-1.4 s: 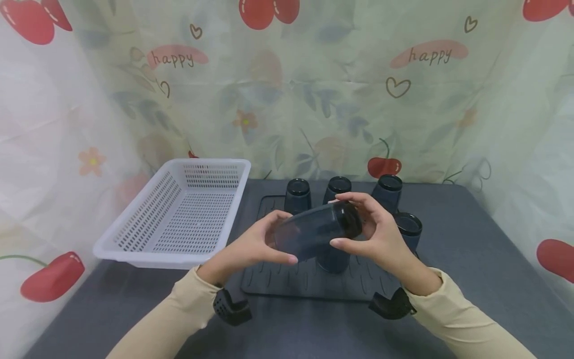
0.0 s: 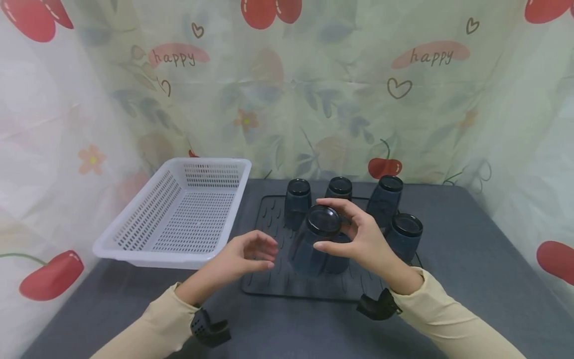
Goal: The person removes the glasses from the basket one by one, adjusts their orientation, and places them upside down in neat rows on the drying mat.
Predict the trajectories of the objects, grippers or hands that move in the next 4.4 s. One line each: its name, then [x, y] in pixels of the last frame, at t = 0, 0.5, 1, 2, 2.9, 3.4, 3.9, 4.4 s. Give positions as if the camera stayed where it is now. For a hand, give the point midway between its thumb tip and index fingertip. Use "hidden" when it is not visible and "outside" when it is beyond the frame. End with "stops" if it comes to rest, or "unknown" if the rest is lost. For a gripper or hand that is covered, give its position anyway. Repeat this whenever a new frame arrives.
dark blue translucent glass: [315, 239] [305, 237] [294, 236] [284, 245] stops
left hand: [276, 251] [270, 269] [264, 271] stops
right hand: [317, 220] [306, 216] [294, 218] [284, 227] stops

